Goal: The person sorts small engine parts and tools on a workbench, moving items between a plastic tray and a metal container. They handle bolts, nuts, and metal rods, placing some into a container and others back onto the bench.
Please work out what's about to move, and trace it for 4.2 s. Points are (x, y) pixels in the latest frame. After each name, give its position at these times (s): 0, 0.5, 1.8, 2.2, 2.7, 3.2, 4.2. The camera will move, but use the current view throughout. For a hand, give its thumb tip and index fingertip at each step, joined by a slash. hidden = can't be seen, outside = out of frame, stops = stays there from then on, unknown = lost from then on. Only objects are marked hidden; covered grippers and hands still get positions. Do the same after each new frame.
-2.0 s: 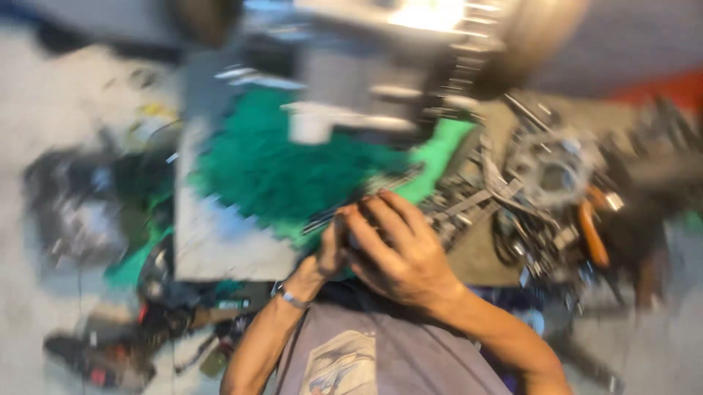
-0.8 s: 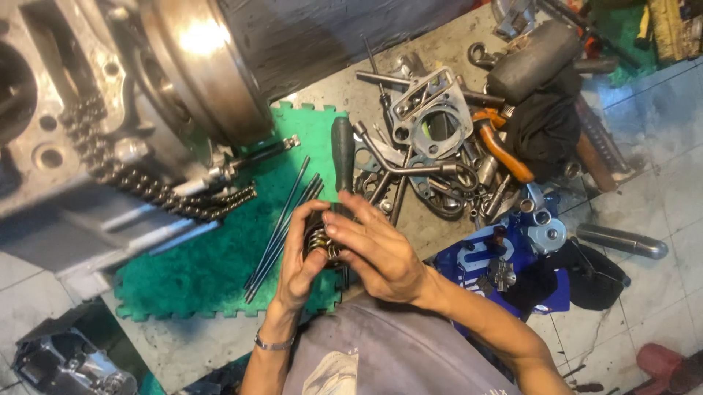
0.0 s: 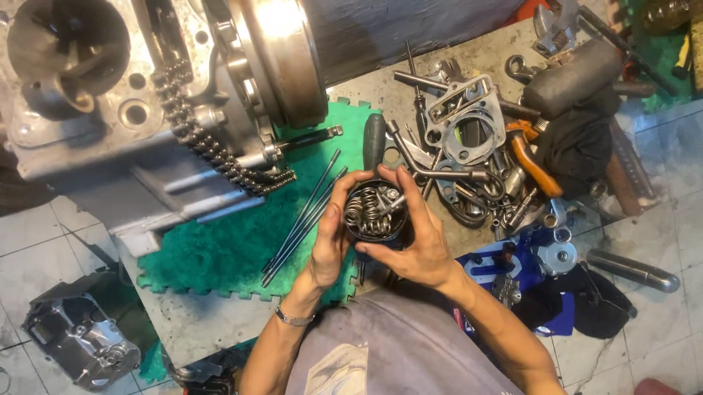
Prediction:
small round container of springs: (376, 212) (411, 209) (447, 238) (282, 282) outside outside hidden
left hand: (335, 204)/(369, 173) (415, 214)/(403, 174) (341, 219)/(345, 210) (317, 304)/(261, 239) (197, 385)/outside (265, 383)/outside (157, 328)/(157, 331)
right hand: (361, 249)/(403, 167) (400, 225)/(415, 171) (440, 262)/(436, 203) (321, 301)/(254, 260) (206, 392)/outside outside (146, 291)/(119, 284)

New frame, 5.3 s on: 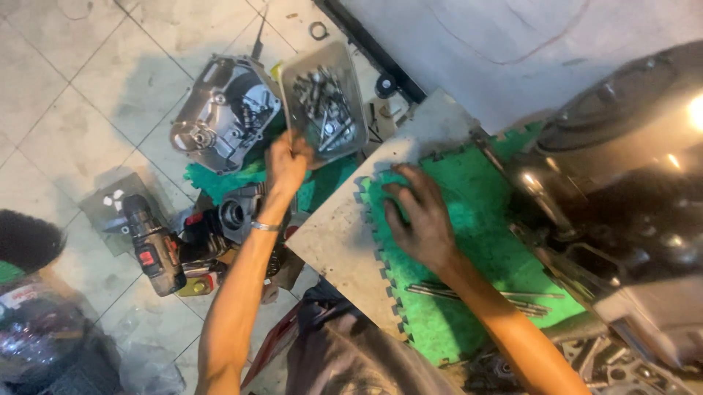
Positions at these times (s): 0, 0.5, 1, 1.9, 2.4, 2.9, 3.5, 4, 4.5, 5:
clear plastic tub of bolts: (323, 103) (341, 180) (474, 303) (493, 321) (489, 292) (489, 292) (490, 287) (485, 285) (479, 282) (478, 284)
camshaft with bearings: (308, 97) (308, 97) (308, 97) (308, 97) (308, 97) (397, 186) (469, 257) (464, 229) (459, 228) (435, 215)
left hand: (301, 150)/(302, 136) (316, 229)/(306, 197) (433, 331)/(414, 251) (406, 301)/(419, 297) (451, 337)/(441, 297) (463, 308)/(463, 264) (452, 254)/(469, 249) (461, 248)/(468, 232) (454, 249)/(457, 230) (449, 244)/(447, 219)
right hand: (389, 201)/(391, 181) (439, 231)/(407, 166) (559, 309)/(516, 282) (535, 340)/(542, 317) (539, 323)/(552, 315) (552, 357)/(541, 328) (558, 329)/(548, 310) (482, 313)/(473, 285) (473, 294)/(463, 270) (497, 311)/(480, 279)

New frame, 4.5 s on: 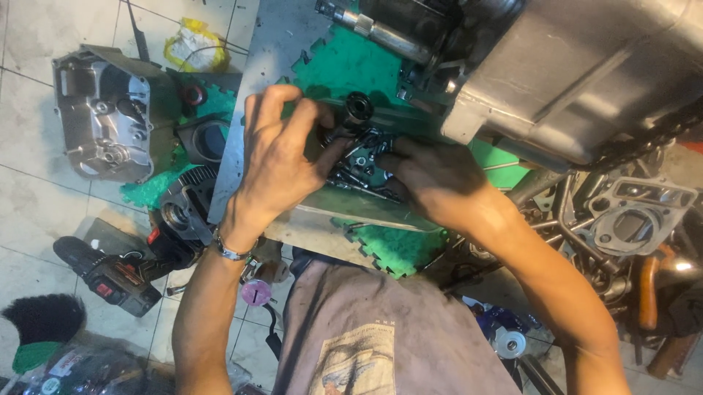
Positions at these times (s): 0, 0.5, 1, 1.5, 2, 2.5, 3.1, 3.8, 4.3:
clear plastic tub of bolts: (368, 165) (367, 166) (376, 164) (369, 164) (386, 162) (386, 162) (374, 188) (374, 185) (365, 161)
camshaft with bearings: (350, 118) (328, 117) (340, 116) (332, 116) (352, 154) (380, 201) (345, 227) (349, 171) (345, 134)
left hand: (341, 143)/(327, 119) (334, 139)/(307, 111) (331, 139)/(314, 93) (328, 142)/(309, 92) (338, 171)/(331, 144) (354, 207)/(369, 189) (334, 237)/(333, 221) (338, 184)/(331, 172) (331, 148)/(326, 133)
right hand: (400, 183)/(383, 163) (424, 189)/(391, 163) (406, 175)/(365, 164) (421, 195)/(384, 166) (472, 191)/(478, 173) (440, 198)/(437, 183) (406, 192)/(385, 174) (418, 188)/(385, 173) (410, 183)/(395, 173)

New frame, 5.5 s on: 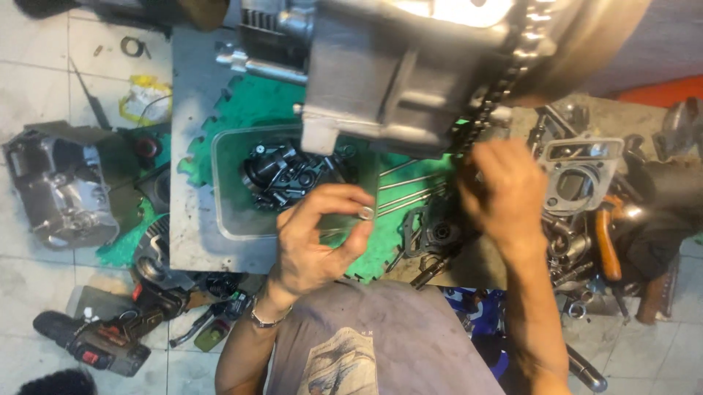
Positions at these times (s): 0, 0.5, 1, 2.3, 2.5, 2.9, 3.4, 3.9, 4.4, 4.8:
long threaded metal rod: (404, 163) (404, 163) (501, 187) (484, 202) (496, 197) (454, 192) (349, 199) (418, 200) (469, 176) (494, 180)
small steel nut: (366, 213) (337, 207) (340, 231) (395, 195) hidden hidden hidden hidden hidden hidden
left hand: (374, 226)/(359, 211) (341, 205)/(327, 212) (348, 234)/(333, 230) (386, 212)/(380, 184) (290, 196)/(284, 178) (304, 204)/(296, 184) (257, 195)/(252, 182) (314, 250)/(308, 238) (332, 222)/(330, 207) (343, 216)/(338, 203)
right hand: (449, 181)/(451, 163) (474, 154)/(465, 149) (520, 194)/(525, 183) (484, 196)/(482, 176) (486, 197)/(480, 175) (449, 197)/(443, 182) (422, 222)/(413, 197) (445, 200)/(444, 184) (520, 168)/(515, 167) (554, 160)/(542, 171)

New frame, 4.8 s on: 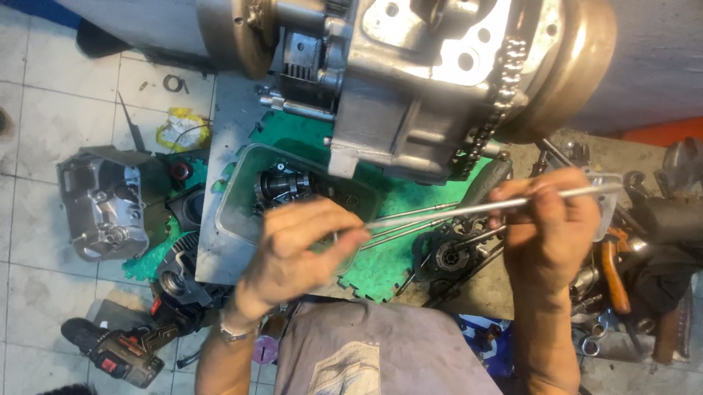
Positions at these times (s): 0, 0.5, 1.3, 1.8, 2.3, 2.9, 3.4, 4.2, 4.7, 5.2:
camshaft with bearings: (285, 183) (285, 183) (285, 183) (285, 183) (286, 203) (323, 222) stops
long threaded metal rod: (492, 206) (457, 206) (469, 201) (462, 204) (463, 204) (460, 204) (460, 205) (502, 204) (501, 203) (527, 241)
left hand: (356, 233)/(352, 221) (278, 211)/(279, 214) (275, 205)/(277, 202) (245, 176)/(248, 170) (261, 224)/(261, 215) (282, 222)/(280, 213) (273, 210)/(271, 211) (267, 211)/(266, 214) (285, 220)/(290, 204) (375, 253)/(365, 228)
right hand: (541, 189)/(532, 198) (454, 202)/(458, 198) (450, 197)/(450, 189) (446, 202)/(441, 195) (447, 203)/(441, 196) (444, 203)/(439, 196) (444, 204)/(441, 197) (516, 202)/(501, 204) (543, 201)/(518, 207) (579, 248)/(553, 241)

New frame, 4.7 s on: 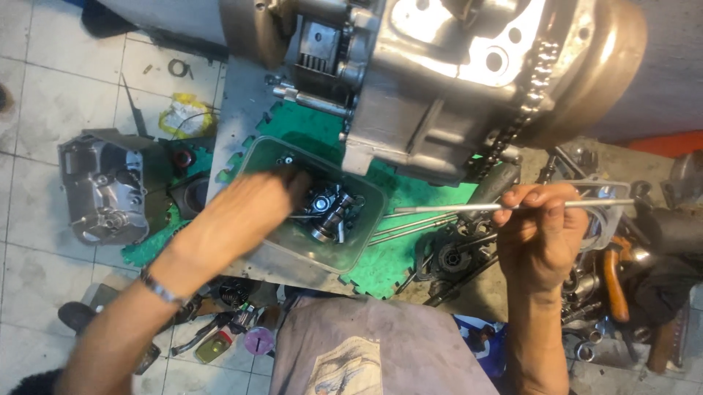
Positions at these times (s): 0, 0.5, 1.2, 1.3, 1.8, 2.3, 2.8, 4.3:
long threaded metal rod: (514, 206) (542, 246) (534, 263) (535, 258) (526, 220) (543, 203) (506, 246) (457, 214)
small steel nut: hidden (386, 231) (380, 224) (379, 223) (379, 215) (381, 221) (366, 225) hidden
left hand: (294, 213)/(300, 197) (389, 250)/(380, 225) (380, 243)/(375, 213) (381, 241)/(374, 212) (383, 227)/(375, 216) (375, 228)/(366, 213) (370, 239)/(360, 218) (342, 204)/(331, 198)
right hand: (557, 207)/(531, 211) (596, 256)/(568, 247) (617, 295)/(590, 272) (603, 279)/(581, 262) (560, 212)/(545, 224) (517, 204)/(529, 212) (476, 247)/(456, 227) (450, 218)/(441, 208)

